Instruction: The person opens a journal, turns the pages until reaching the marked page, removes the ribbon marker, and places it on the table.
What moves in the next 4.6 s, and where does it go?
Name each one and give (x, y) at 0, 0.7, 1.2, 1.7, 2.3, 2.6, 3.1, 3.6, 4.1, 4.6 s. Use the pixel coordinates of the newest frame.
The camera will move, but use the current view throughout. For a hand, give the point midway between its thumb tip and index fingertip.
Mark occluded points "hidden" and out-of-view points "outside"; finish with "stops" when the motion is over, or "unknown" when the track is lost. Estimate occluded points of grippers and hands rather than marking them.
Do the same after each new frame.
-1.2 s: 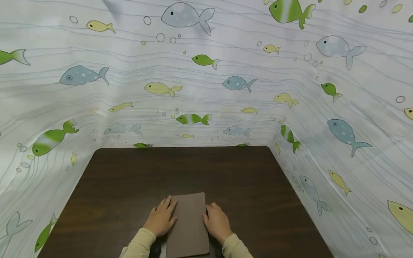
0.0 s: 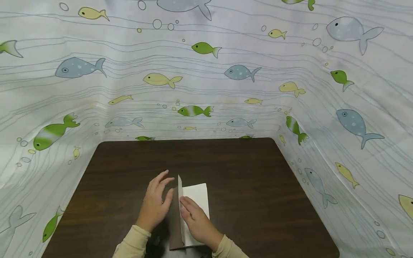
left hand: (170, 187) (178, 205) (171, 206) stops
right hand: (176, 205) (175, 217) (196, 208) (203, 207) (200, 207) (200, 208) (197, 204) (179, 207) (166, 222) (160, 224)

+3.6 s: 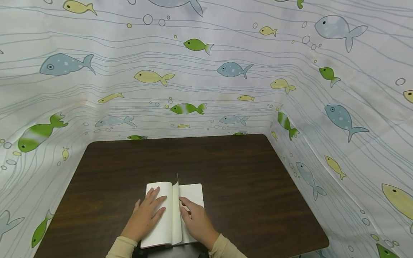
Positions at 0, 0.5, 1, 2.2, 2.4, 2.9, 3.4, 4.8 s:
left hand: (161, 206) (152, 203) (151, 196) (160, 209) stops
right hand: (175, 205) (161, 220) (155, 223) (192, 223) (192, 223) (192, 222) (191, 213) (179, 215)

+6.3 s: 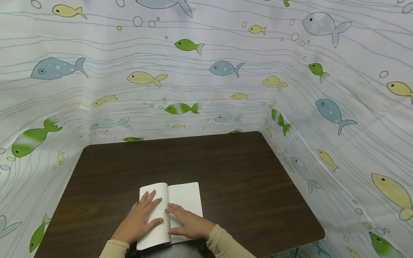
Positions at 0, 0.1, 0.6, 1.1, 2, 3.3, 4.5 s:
right hand: (162, 223) (167, 222) (187, 222) (187, 222) (180, 209) (155, 234) (187, 222)

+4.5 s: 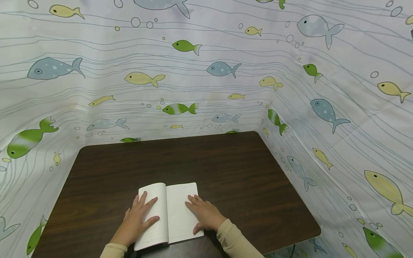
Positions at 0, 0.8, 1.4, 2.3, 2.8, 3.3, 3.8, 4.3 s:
left hand: (154, 211) (154, 210) (154, 211) (145, 205) (148, 205) (152, 214) stops
right hand: (186, 221) (185, 220) (183, 207) (153, 235) (150, 233) (183, 222) (186, 219) (186, 204)

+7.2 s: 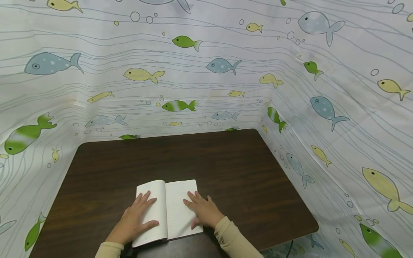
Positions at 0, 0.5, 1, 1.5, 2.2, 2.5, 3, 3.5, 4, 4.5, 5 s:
left hand: (153, 213) (152, 214) (152, 213) (152, 213) (152, 213) (152, 213) (142, 204) (151, 211) (152, 214) stops
right hand: (183, 217) (183, 209) (186, 198) (187, 195) (186, 196) (172, 200) (153, 229) (155, 223) (185, 219) (184, 217) (180, 204)

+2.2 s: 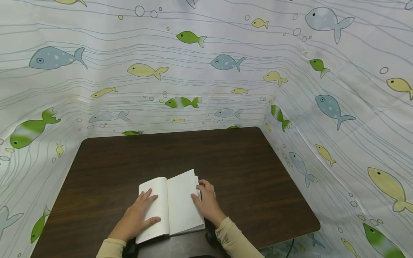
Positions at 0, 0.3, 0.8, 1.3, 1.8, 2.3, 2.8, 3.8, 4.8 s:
left hand: (155, 209) (155, 209) (145, 200) (154, 207) (155, 211) (154, 211) (153, 211) (136, 195) (151, 210)
right hand: (189, 193) (175, 197) (156, 225) (158, 219) (187, 215) (186, 213) (183, 200) (150, 234) (174, 220)

